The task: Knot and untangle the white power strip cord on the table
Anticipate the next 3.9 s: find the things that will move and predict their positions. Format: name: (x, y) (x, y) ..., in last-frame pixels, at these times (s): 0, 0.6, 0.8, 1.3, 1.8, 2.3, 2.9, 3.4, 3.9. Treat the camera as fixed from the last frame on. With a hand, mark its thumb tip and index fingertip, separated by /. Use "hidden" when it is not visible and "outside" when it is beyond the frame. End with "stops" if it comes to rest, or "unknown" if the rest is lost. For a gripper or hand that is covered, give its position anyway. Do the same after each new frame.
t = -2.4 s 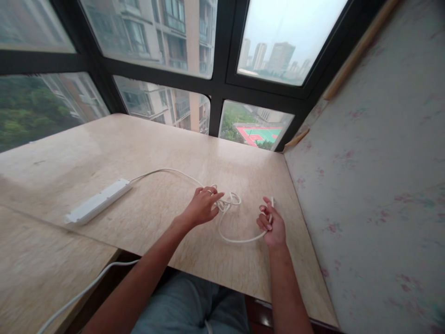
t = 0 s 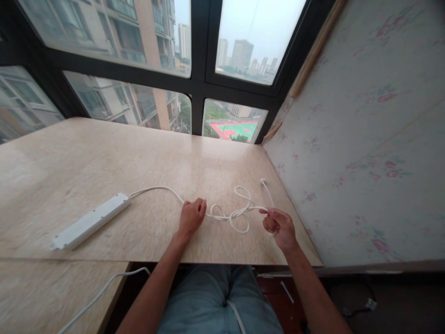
white power strip cord: (233, 214) (236, 208) (234, 206) (238, 211) (241, 218) (257, 216) (244, 209) (213, 197) (197, 193)
left hand: (205, 201)/(205, 208) (176, 185)/(172, 190) (166, 187)/(159, 196) (153, 192)/(155, 191) (183, 195)/(184, 195) (258, 226)/(255, 199) (241, 217)/(241, 203) (209, 199)/(204, 198) (195, 194)/(192, 200)
right hand: (269, 209)/(261, 211) (290, 212)/(284, 216) (288, 208)/(282, 212) (291, 210)/(287, 215) (282, 213)/(276, 218) (277, 230)/(271, 217) (268, 239)/(270, 240) (270, 222)/(268, 220) (270, 208)/(265, 207)

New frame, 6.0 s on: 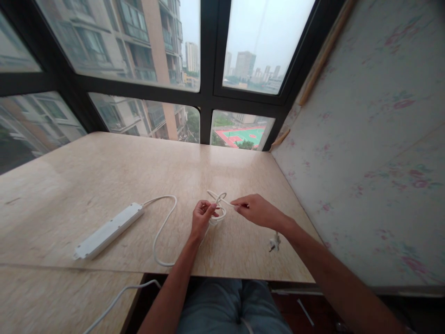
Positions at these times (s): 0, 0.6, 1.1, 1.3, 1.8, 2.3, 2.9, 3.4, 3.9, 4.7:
white power strip cord: (218, 207) (220, 212) (222, 216) (218, 217) (221, 221) (228, 217) (231, 214) (236, 217) (233, 221) (234, 222)
left hand: (215, 204)/(212, 206) (215, 206)/(224, 216) (221, 210)/(221, 205) (220, 202)/(222, 204) (216, 190)/(214, 195) (205, 191)/(206, 189) (205, 198)/(205, 191) (216, 203)/(214, 193) (196, 196)/(195, 187) (206, 178)/(208, 177)
right hand: (234, 206)/(229, 210) (222, 200)/(222, 198) (224, 206)/(226, 208) (222, 207)/(225, 210) (234, 215)/(238, 216) (244, 220)/(244, 214) (250, 221)/(250, 216) (257, 223)/(256, 214) (270, 220)/(269, 218) (265, 223)/(264, 218)

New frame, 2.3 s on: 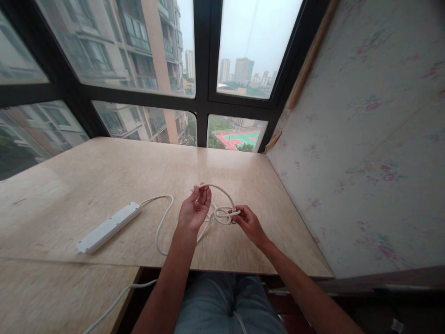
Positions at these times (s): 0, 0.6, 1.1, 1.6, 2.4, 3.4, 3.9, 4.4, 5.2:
white power strip cord: (218, 213) (222, 211) (226, 213) (224, 218) (226, 219) (230, 218) (233, 217) (233, 214) (227, 209)
left hand: (197, 189)/(198, 187) (198, 196)/(197, 189) (207, 201)/(205, 191) (189, 195)/(189, 186) (200, 178)/(201, 176) (222, 219)/(224, 218) (225, 227)/(231, 213) (227, 214)/(227, 207) (221, 201)/(219, 203)
right hand: (234, 216)/(234, 211) (239, 217)/(241, 212) (246, 218)/(246, 211) (259, 216)/(260, 214) (256, 220)/(255, 215) (256, 221)/(255, 216) unknown

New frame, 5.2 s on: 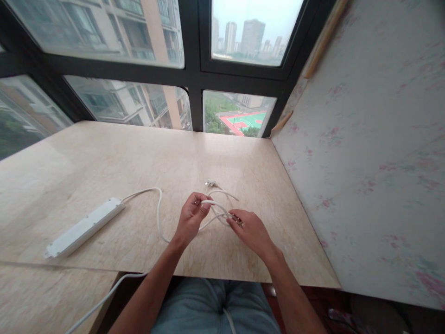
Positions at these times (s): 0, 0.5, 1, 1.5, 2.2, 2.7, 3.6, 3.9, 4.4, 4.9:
white power strip cord: (218, 210) (213, 219) (224, 215) (220, 214) (211, 217) (211, 220) (218, 217) (212, 217) (200, 221) (196, 221)
left hand: (209, 203)/(207, 204) (199, 211)/(200, 211) (224, 223)/(225, 218) (221, 225)/(222, 226) (209, 255)/(193, 263) (193, 263)/(205, 240) (226, 226)/(220, 238) (220, 243)/(211, 258) (199, 271)/(209, 272) (114, 267)/(129, 255)
right hand: (231, 218)/(227, 214) (217, 233)/(215, 221) (221, 221)/(219, 221) (221, 218)/(219, 212) (229, 209)/(225, 207) (235, 212)/(234, 195) (229, 213)/(226, 207) (231, 208)/(231, 214) (238, 199)/(235, 208) (237, 198)/(234, 204)

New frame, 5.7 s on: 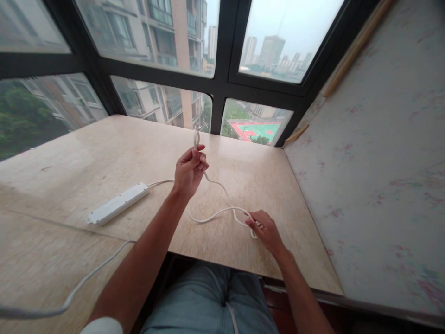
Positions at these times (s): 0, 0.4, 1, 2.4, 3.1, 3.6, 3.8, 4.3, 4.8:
white power strip cord: (229, 208) (236, 205) (238, 206) (233, 191) (244, 194) (247, 194) (245, 192) (232, 199) (213, 183)
left hand: (201, 149)/(203, 148) (216, 158)/(217, 157) (201, 178)/(196, 166) (219, 189)/(222, 186) (241, 188)/(244, 186) (243, 191)/(244, 192) (243, 190)/(243, 190) (199, 156)/(197, 156) (167, 170)/(166, 171)
right hand: (246, 220)/(244, 218) (257, 225)/(255, 213) (264, 225)/(263, 216) (282, 228)/(285, 227) (259, 242)/(249, 234) (230, 216)/(233, 193) unknown

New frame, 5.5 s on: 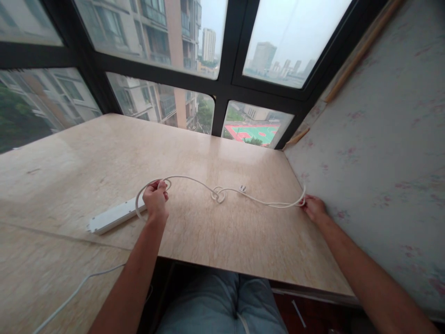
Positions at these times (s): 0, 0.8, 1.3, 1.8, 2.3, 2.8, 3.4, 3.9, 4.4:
white power strip cord: (219, 193) (229, 189) (221, 196) (227, 178) (228, 209) (234, 205) (241, 205) (241, 209) (239, 212)
left hand: (167, 181)/(163, 183) (220, 197)/(224, 181) (215, 191)/(218, 192) (193, 192)/(195, 191) (217, 197)/(224, 195) (226, 207)/(227, 190) (237, 214)/(234, 199) (228, 206)/(230, 202) (226, 207)/(229, 204)
right hand: (301, 198)/(304, 197) (261, 197)/(251, 184) (228, 188)/(222, 187) (259, 174)/(257, 174) (234, 202)/(226, 200) (261, 203)/(255, 199) (267, 206)/(261, 202) (275, 208)/(270, 205) (276, 210)/(272, 207)

